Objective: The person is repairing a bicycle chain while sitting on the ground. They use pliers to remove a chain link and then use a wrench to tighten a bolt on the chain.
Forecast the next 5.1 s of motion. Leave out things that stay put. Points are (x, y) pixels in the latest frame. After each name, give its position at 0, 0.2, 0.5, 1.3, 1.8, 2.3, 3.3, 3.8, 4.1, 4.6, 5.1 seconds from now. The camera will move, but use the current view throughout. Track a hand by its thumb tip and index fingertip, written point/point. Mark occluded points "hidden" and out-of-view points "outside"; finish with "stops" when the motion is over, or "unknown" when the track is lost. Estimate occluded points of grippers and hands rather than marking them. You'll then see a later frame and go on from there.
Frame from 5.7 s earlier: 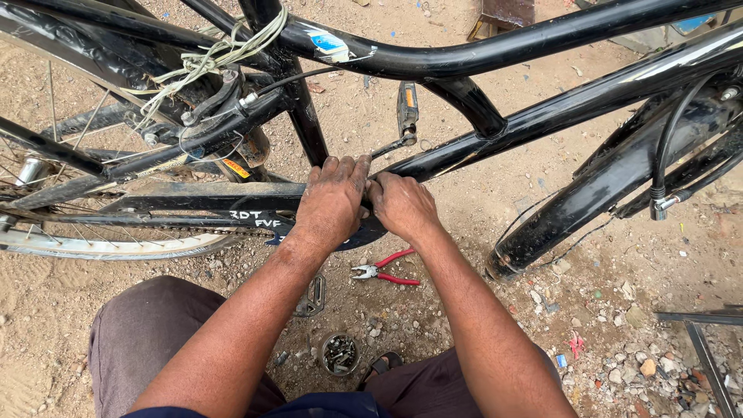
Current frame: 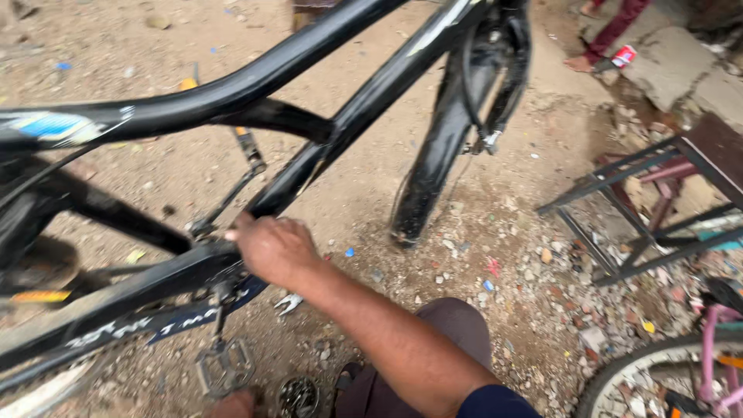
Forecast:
chain-side bicycle pedal and crank: (225, 367) (225, 367) (225, 367) (225, 367) (225, 367) (225, 367) (230, 353) (347, 267) (176, 312) (249, 344) (260, 340)
dark bicycle pedal with orange reflector: (245, 139) (245, 139) (245, 139) (245, 139) (245, 139) (245, 139) (243, 125) (138, 143) (1, 168) (212, 135) (219, 138)
right hand: (252, 235)/(256, 234) (245, 231)/(254, 223) (252, 225)/(254, 219) (243, 228)/(252, 222) (258, 249)/(248, 238) (250, 246)/(242, 235) (234, 366)/(250, 322) (345, 276)/(355, 256) (208, 307)/(193, 313) (245, 355)/(256, 350) (276, 310)/(294, 299)

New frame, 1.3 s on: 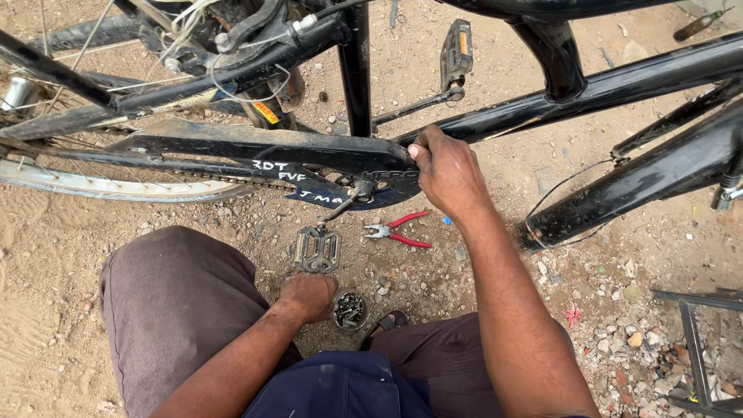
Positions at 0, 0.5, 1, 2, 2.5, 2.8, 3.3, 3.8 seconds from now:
chain-side bicycle pedal and crank: (316, 250) (316, 250) (316, 250) (320, 244) (458, 235) (340, 188) (334, 246) (342, 249)
dark bicycle pedal with orange reflector: (456, 52) (456, 52) (456, 52) (456, 51) (392, 21) outside (446, 45) (441, 52)
left hand: (332, 305)/(323, 295) (322, 301)/(320, 293) (327, 290)/(325, 283) (313, 326)/(319, 311) (324, 325)/(323, 312) (323, 326)/(325, 312) (313, 334)/(315, 314) (316, 306)/(320, 297)
right hand: (411, 147)/(419, 147) (406, 174)/(404, 159) (401, 167)/(400, 153) (317, 256)/(343, 230) (451, 241)/(466, 229) (366, 199)/(344, 196) (328, 254)/(336, 254) (369, 233)/(384, 232)

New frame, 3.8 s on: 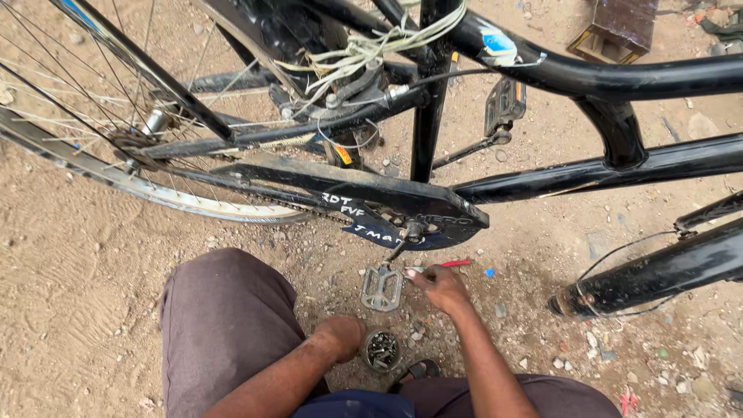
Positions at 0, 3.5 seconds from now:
red-handled pliers: (441, 268) (460, 299)
left hand: (350, 342)/(354, 333) (393, 286)/(383, 280)
right hand: (410, 276)/(424, 277) (438, 299)/(427, 300)

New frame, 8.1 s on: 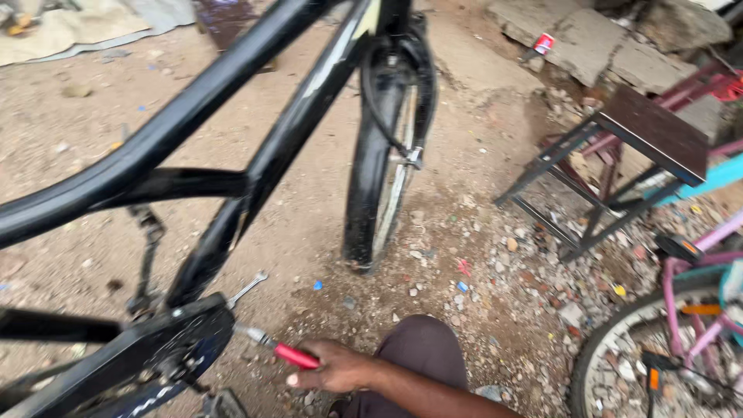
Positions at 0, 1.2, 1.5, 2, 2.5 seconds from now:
red-handled pliers: (279, 347) (240, 303) (243, 294) (236, 304) (234, 308)
right hand: (293, 390)/(297, 365) (272, 331)/(247, 283) (277, 320)/(246, 275) (269, 338)/(252, 285) (277, 343)/(263, 287)

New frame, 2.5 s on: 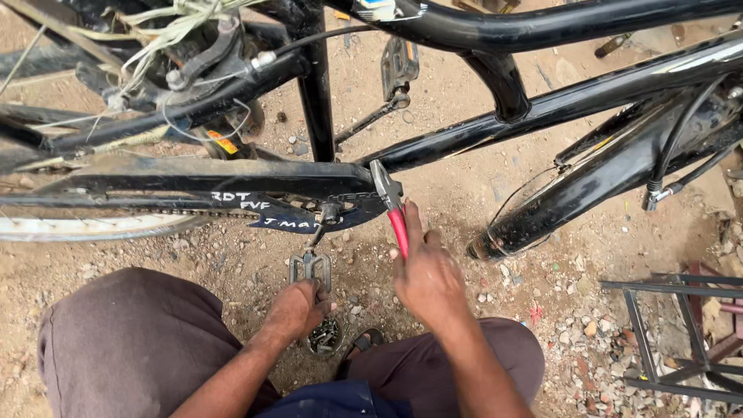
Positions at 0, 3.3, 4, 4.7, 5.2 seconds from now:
red-handled pliers: (391, 207) (374, 299) (382, 299) stops
right hand: (405, 259)/(422, 208) (387, 320)/(387, 306) (388, 323)/(394, 295) (391, 320)/(394, 287) (391, 318)/(395, 287)

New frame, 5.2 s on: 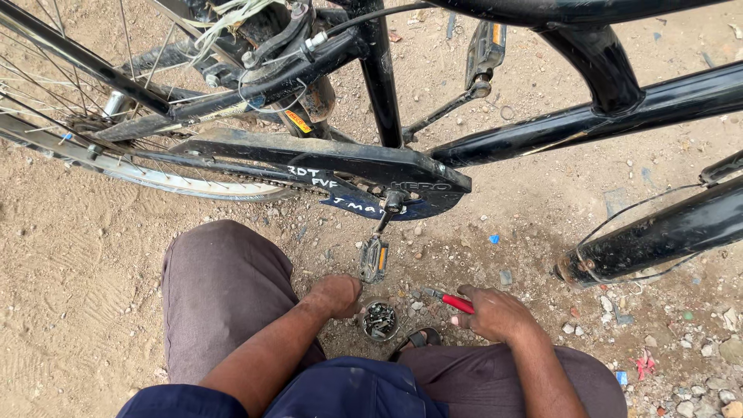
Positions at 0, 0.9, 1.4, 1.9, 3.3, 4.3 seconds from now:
small silver nut: hidden hidden hidden hidden (442, 268) (433, 251)
left hand: (361, 312)/(349, 299) (356, 312)/(353, 303) (360, 313)/(353, 304) (366, 306)/(358, 299) (444, 281)/(441, 262) (427, 255)/(441, 245)

